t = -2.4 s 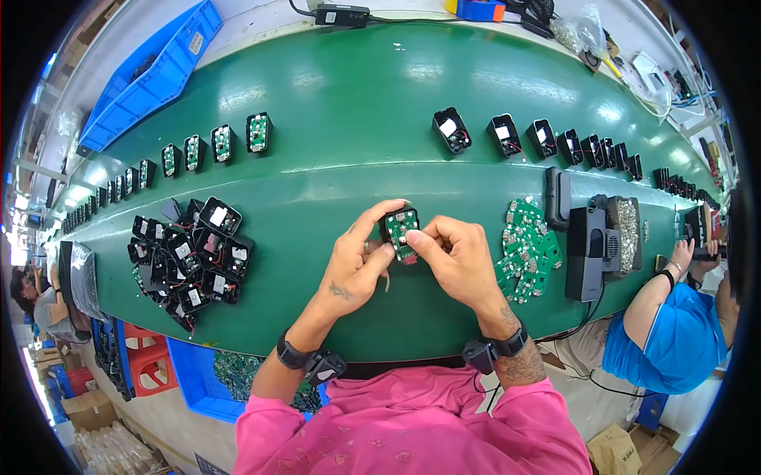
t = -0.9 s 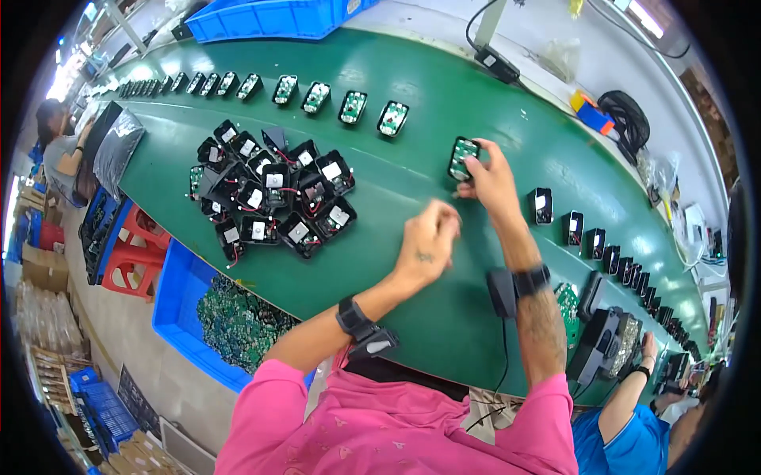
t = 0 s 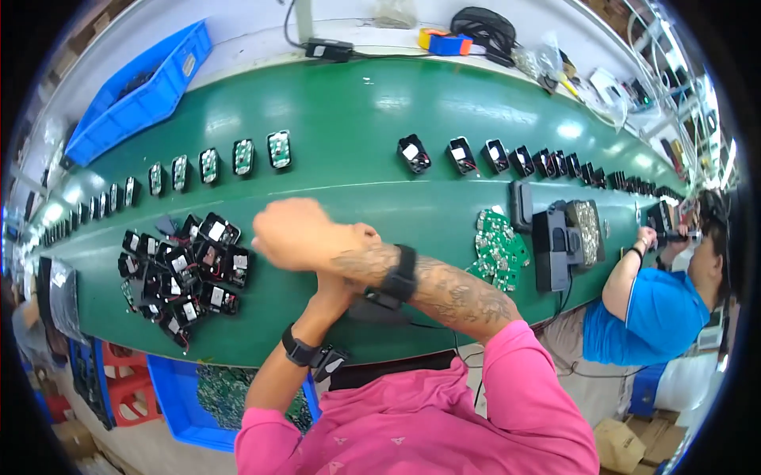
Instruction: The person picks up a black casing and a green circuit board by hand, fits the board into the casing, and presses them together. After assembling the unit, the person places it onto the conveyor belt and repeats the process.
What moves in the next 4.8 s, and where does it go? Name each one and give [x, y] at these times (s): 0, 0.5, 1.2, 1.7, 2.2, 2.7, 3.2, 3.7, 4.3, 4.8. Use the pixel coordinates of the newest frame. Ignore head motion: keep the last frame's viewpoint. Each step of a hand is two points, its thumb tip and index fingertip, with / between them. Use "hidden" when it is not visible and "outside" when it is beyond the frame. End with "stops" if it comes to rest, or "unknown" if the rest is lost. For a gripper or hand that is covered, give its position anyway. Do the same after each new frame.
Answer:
black plastic casing: [235, 266] [277, 251] [377, 251] [370, 251] [377, 243] [377, 252] [369, 239] [392, 249] [379, 232] [387, 228]
green circuit board: hidden hidden hidden [471, 276] [465, 283] [376, 244] [398, 235] [403, 240] [390, 243] [389, 239]
left hand: [369, 246]/[367, 240] [373, 251]/[367, 239] [392, 271]/[377, 211] [368, 263]/[381, 220] [370, 239]/[380, 222] [369, 243]/[383, 218] [374, 264]/[369, 218] [386, 259]/[374, 222] [379, 249]/[385, 243] [388, 255]/[380, 213]
right hand: [263, 244]/[274, 239] [292, 236]/[296, 232] [393, 227]/[392, 229] [480, 291]/[473, 267] [475, 281]/[470, 270] [385, 240]/[390, 250] [409, 227]/[406, 241] [413, 230]/[412, 246] [406, 239]/[394, 225] [402, 242]/[403, 227]

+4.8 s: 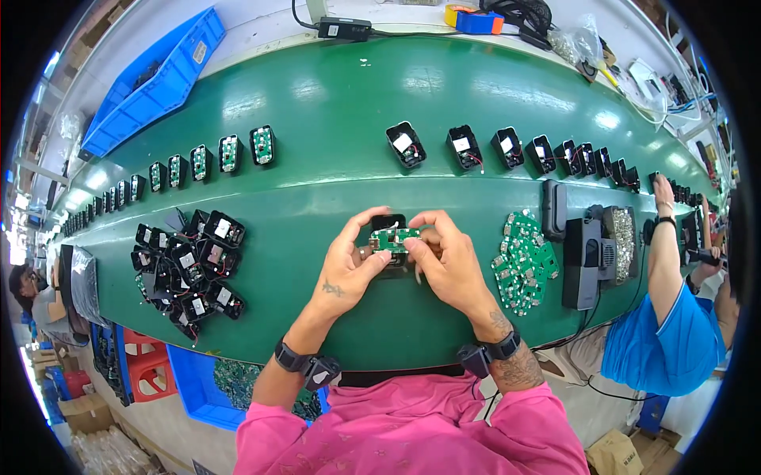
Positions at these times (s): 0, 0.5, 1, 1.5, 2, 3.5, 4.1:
black plastic casing: [388, 233] [405, 245] [386, 225] [392, 227] [390, 231] [384, 230] [389, 234]
left hand: [392, 258]/[387, 210] [407, 259]/[402, 217] [385, 243]/[375, 206] [386, 248]/[385, 211] [387, 252]/[381, 214] [382, 252]/[377, 219] [398, 261]/[385, 210]
right hand: [410, 243]/[412, 226] [403, 251]/[397, 241] [404, 248]/[406, 248] [406, 257]/[409, 260] [399, 255]/[405, 261] [397, 254]/[399, 255] [414, 235]/[411, 234]

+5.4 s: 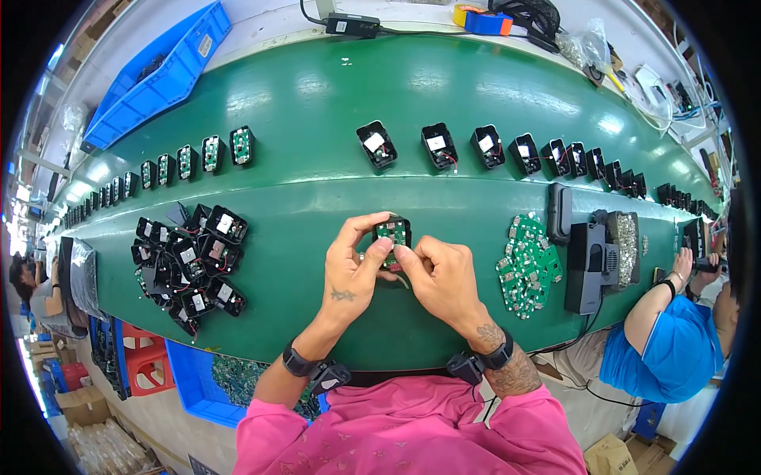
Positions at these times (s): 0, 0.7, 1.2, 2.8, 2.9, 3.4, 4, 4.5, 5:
black plastic casing: [392, 242] [369, 247] [301, 178] [278, 131] stops
green circuit board: [391, 241] [369, 246] [299, 177] [278, 130] stops
black plastic casing: [377, 145] [377, 145] [377, 145] [391, 217] [393, 217] [393, 217] [402, 226] [410, 236] [394, 213]
green circuit board: hidden hidden hidden [395, 237] [396, 237] [410, 229] [403, 229] [406, 235] [401, 227]
left hand: [386, 241]/[384, 213] [372, 236]/[373, 220] [302, 167]/[303, 153] [401, 243]/[407, 225] [402, 243]/[408, 226] [404, 247]/[407, 222] [409, 241]/[398, 199] [416, 245]/[413, 209] [398, 239]/[390, 202]
right hand: [404, 249]/[415, 258] [388, 239]/[387, 212] [333, 212]/[343, 178] [411, 231]/[414, 215] [413, 230]/[416, 214] [427, 219]/[432, 210] [416, 228]/[421, 213] [409, 237]/[404, 228] [410, 238]/[413, 236]

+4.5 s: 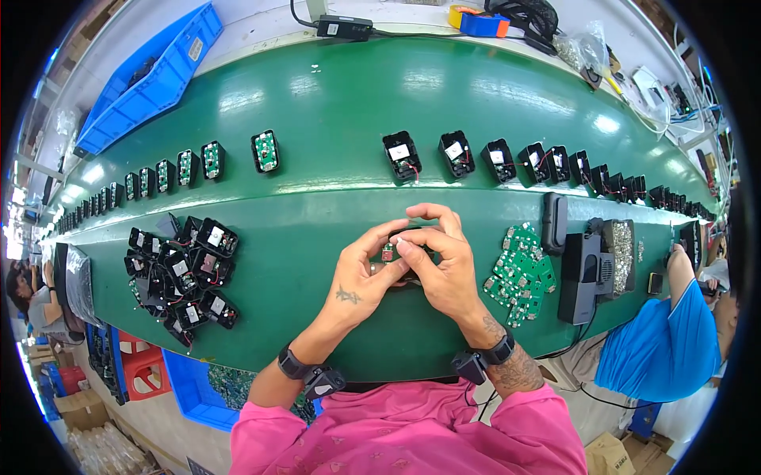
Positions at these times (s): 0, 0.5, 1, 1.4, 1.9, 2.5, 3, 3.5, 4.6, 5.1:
black plastic casing: [402, 249] [385, 225] [392, 226] [392, 229] [391, 231] [394, 232] [396, 232] [391, 238] [390, 249] [368, 236]
green circuit board: [397, 248] [392, 240] [396, 245] [393, 247] [395, 245] [399, 242] [395, 259] [392, 245] [390, 247] [368, 235]
left hand: [407, 259]/[404, 222] [389, 252]/[381, 215] [391, 255]/[386, 217] [390, 257]/[390, 218] [390, 255]/[394, 220] [392, 255]/[386, 212] [379, 248]/[387, 213] [380, 246]/[383, 205] [383, 238]/[382, 219] [358, 221]/[359, 203]
right hand: [400, 251]/[395, 242] [402, 252]/[404, 250] [407, 255]/[411, 255] [407, 259]/[410, 259] [402, 255]/[407, 255] [409, 236]/[410, 244] [402, 255]/[418, 268] [401, 239]/[408, 249] [398, 240]/[394, 212] [373, 221]/[370, 195]

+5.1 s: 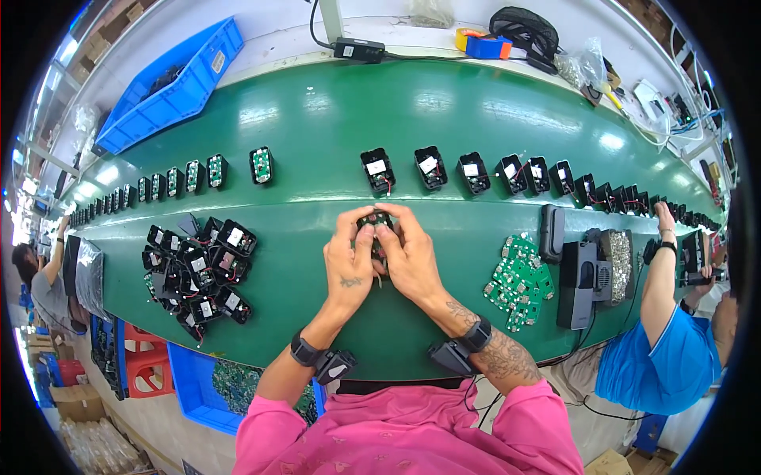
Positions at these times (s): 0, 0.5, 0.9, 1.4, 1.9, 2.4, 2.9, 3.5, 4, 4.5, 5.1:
black plastic casing: [376, 235] [324, 160] [309, 158] stops
green circuit board: [376, 233] [324, 159] [309, 157] stops
black plastic casing: [377, 171] [377, 171] [374, 169] [392, 223] [397, 235] [408, 234] [408, 232] [410, 237] [408, 229] stops
green circuit board: hidden hidden [518, 284] [457, 225] [434, 235] [415, 249] [414, 246] stops
left hand: [367, 225]/[369, 210] [306, 154]/[300, 136] [386, 191]/[380, 146] [398, 236]/[406, 226] [403, 232]/[416, 231] [412, 255]/[424, 240] [410, 254]/[424, 234] [413, 251]/[410, 214] [411, 251]/[406, 215] [404, 254]/[411, 215] [403, 254]/[412, 219]
right hand: [381, 227]/[379, 203] [477, 268]/[481, 252] [512, 288]/[523, 271] [461, 242]/[465, 215] [434, 243]/[438, 216] [421, 252]/[430, 228] [425, 246]/[434, 227] [427, 241]/[427, 223] [428, 243]/[430, 241] [423, 257]/[428, 257] [420, 254]/[423, 254]

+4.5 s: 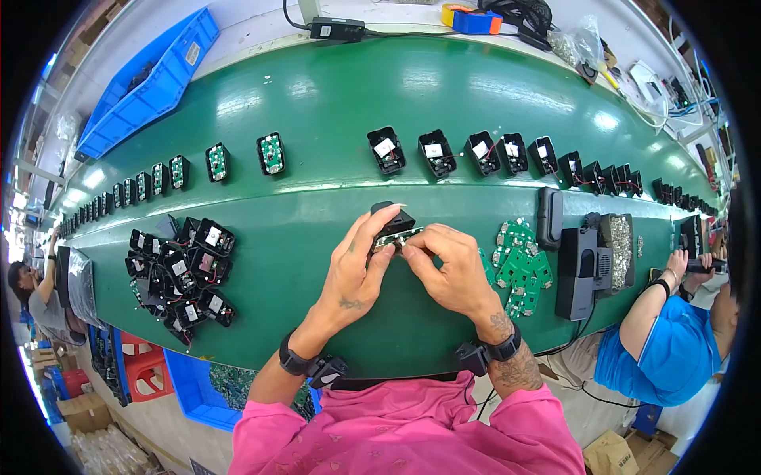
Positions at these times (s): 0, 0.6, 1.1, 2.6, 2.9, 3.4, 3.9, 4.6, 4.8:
black plastic casing: [394, 221] [390, 224] [393, 232] [388, 235] [387, 240] [384, 239] [387, 233] [296, 151] [296, 151]
green circuit board: [398, 236] [400, 236] [404, 235] [388, 236] [387, 241] [384, 237] [390, 234] [317, 169] [294, 149]
black plastic casing: [386, 151] [386, 151] [386, 151] [386, 151] [386, 151] [386, 151] [386, 151] [386, 151] [360, 158]
green circuit board: [486, 268] [486, 268] [486, 268] [486, 268] [486, 268] [486, 268] [486, 268] [486, 268] [472, 262]
left hand: [389, 249]/[394, 207] [387, 248]/[395, 212] [399, 260]/[394, 210] [382, 235]/[377, 211] [379, 234]/[378, 219] [378, 236]/[377, 217] [384, 231]/[378, 209] [327, 159]/[299, 111] [358, 166]/[346, 129]
right hand: [409, 251]/[414, 251] [406, 248]/[410, 248] [413, 235]/[415, 231] [403, 245]/[419, 260] [396, 246]/[395, 210] [393, 239]/[389, 208] [395, 234]/[395, 204] [495, 245]/[506, 234] [471, 271]/[476, 256]

